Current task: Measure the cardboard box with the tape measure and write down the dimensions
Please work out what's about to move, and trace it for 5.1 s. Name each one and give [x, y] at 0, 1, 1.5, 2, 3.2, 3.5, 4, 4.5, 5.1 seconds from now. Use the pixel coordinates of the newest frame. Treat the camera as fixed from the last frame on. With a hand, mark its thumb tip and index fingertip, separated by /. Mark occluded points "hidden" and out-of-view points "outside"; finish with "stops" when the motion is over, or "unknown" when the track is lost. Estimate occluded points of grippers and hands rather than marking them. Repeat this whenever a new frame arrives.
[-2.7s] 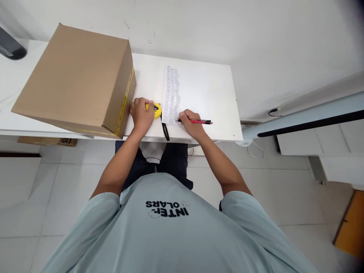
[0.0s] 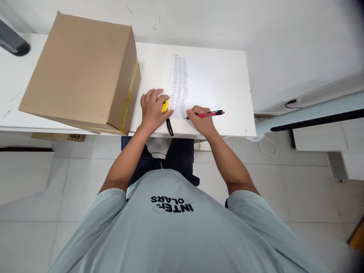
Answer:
yellow tape measure: [164, 105] [162, 105] [159, 105] [159, 104] [158, 113] [159, 116] [166, 161] [153, 158] [175, 121]
red and black pen: [206, 114] [203, 115] [202, 113] [190, 92] [193, 94] stops
left hand: [177, 110]/[168, 101] [167, 109]/[166, 99] [166, 109]/[164, 99] [164, 108]/[162, 99] [162, 125]/[149, 101] [164, 126]/[148, 102] [151, 156]/[164, 152] [139, 167]/[146, 158] [0, 102]/[5, 93]
right hand: [186, 109]/[193, 119] [185, 107]/[191, 119] [193, 101]/[186, 109] [199, 102]/[201, 91] [198, 99]/[193, 99] [197, 100]/[194, 97] [158, 180]/[157, 145] [145, 160]/[149, 154] [164, 132]/[184, 111]

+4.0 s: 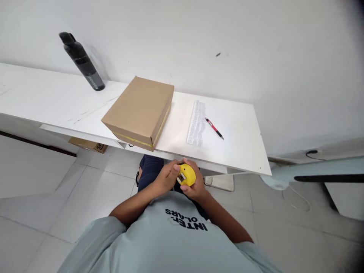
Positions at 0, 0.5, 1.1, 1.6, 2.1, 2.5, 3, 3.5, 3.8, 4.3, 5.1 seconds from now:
brown cardboard box: [140, 111] [140, 111] [140, 111] [140, 111] [140, 111] [140, 111] [140, 111] [140, 111] [140, 111] [140, 111] [159, 116]
yellow tape measure: [187, 175] [175, 171] [200, 142] [178, 137] [180, 132] [196, 136] [200, 137] [202, 138] [201, 138] [196, 167] [204, 168]
left hand: [177, 166]/[184, 168] [162, 176]/[169, 170] [94, 113]/[96, 109] [102, 123]/[110, 116] [106, 139]/[109, 125] [128, 145]/[126, 124] [129, 133]/[128, 130] [136, 126]/[124, 136] [136, 123]/[122, 131] [164, 160]/[152, 172] [189, 134]/[177, 126]
right hand: [178, 190]/[180, 161] [169, 170]/[170, 168] [191, 148]/[207, 137] [170, 141]/[179, 130] [174, 137]/[184, 122] [190, 142]/[202, 124] [193, 143]/[206, 125] [193, 144]/[204, 127] [193, 143]/[202, 128] [186, 172]/[196, 156] [197, 169]/[207, 158]

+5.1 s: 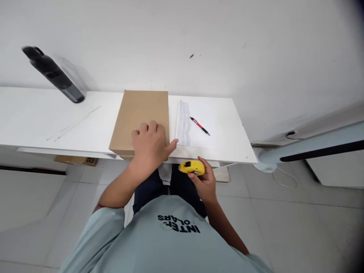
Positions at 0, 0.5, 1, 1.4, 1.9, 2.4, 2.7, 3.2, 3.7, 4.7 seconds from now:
brown cardboard box: [142, 121] [135, 115] [134, 117] [145, 124] stops
yellow tape measure: [192, 167] [200, 166] [195, 164] [195, 163] [164, 161] [204, 131] [200, 127] [197, 126] [197, 127] [194, 132]
left hand: [172, 137]/[159, 130] [114, 134]/[124, 124] [102, 135]/[112, 127] [110, 141]/[122, 132] [147, 172]/[152, 170] [66, 121]/[72, 115] [88, 128]/[92, 123] [101, 137]/[107, 126] [101, 139]/[105, 125] [99, 142]/[100, 137]
right hand: [185, 170]/[194, 156] [197, 168]/[204, 161] [191, 167]/[198, 159] [190, 167]/[195, 155] [162, 171]/[165, 151] [199, 138]/[211, 119] [197, 133]/[206, 116] [193, 133]/[201, 116] [193, 132]/[201, 116] [190, 140]/[198, 121]

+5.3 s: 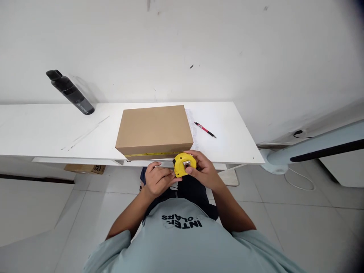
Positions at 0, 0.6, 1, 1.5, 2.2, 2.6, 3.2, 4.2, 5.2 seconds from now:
brown cardboard box: [155, 132] [155, 132] [153, 136] [137, 138] [130, 103] stops
yellow tape measure: [184, 165] [190, 166] [195, 167] [197, 187] [179, 185] [172, 178] [210, 128] [187, 127] [191, 167]
left hand: [179, 178]/[176, 175] [135, 161]/[127, 153] [134, 166]/[119, 153] [93, 139]/[90, 135] [152, 208]/[147, 189] [150, 195]/[156, 195] [94, 171]/[87, 168] [135, 173]/[131, 159] [181, 178]/[181, 177]
right hand: [185, 168]/[184, 153] [189, 166]/[188, 154] [195, 164]/[189, 151] [200, 176]/[173, 167] [187, 198]/[173, 170] [170, 192]/[169, 163] [212, 131]/[215, 120] [189, 132]/[191, 118] [194, 169]/[190, 169]

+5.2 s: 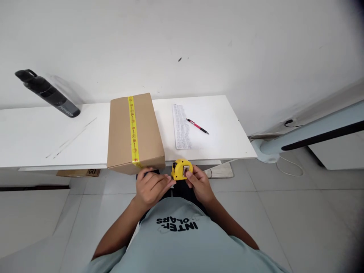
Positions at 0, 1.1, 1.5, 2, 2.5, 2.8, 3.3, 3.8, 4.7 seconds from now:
yellow tape measure: [182, 170] [161, 133] [157, 122] [151, 126] stops
red and black pen: [197, 126] [197, 126] [187, 139] [216, 121] [194, 100] [182, 122] [185, 123] stops
white sheet of paper with writing: [193, 125] [199, 128] [190, 144] [186, 148] [181, 160] stops
left hand: [173, 181]/[172, 181] [165, 137]/[156, 137] [161, 126]/[149, 117] [172, 143]/[166, 132] [167, 142]/[170, 139] [166, 143]/[170, 138] stops
right hand: [186, 170]/[183, 170] [198, 136]/[198, 128] [189, 149]/[187, 141] [217, 136]/[217, 132] [192, 111]/[192, 110] [171, 123]/[172, 124] [174, 128]/[177, 131] stops

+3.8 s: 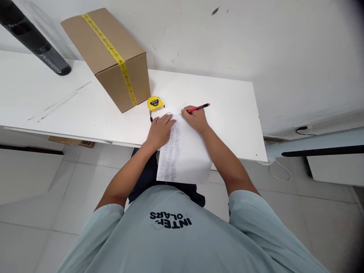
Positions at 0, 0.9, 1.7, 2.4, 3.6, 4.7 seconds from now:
yellow tape measure: [155, 103] [155, 103] [155, 103] [155, 103] [146, 102] hidden
red and black pen: [197, 108] [198, 107] [199, 106] [199, 105] [189, 109] [186, 100]
left hand: [167, 128]/[176, 121] [168, 128]/[176, 121] [168, 128]/[176, 121] [168, 128]/[176, 121] [162, 111]/[162, 101] [160, 106]/[163, 106]
right hand: [181, 111]/[184, 116] [183, 111]/[184, 115] [184, 110]/[185, 114] [185, 110]/[186, 114] [196, 106]/[193, 100] [192, 105]/[191, 102]

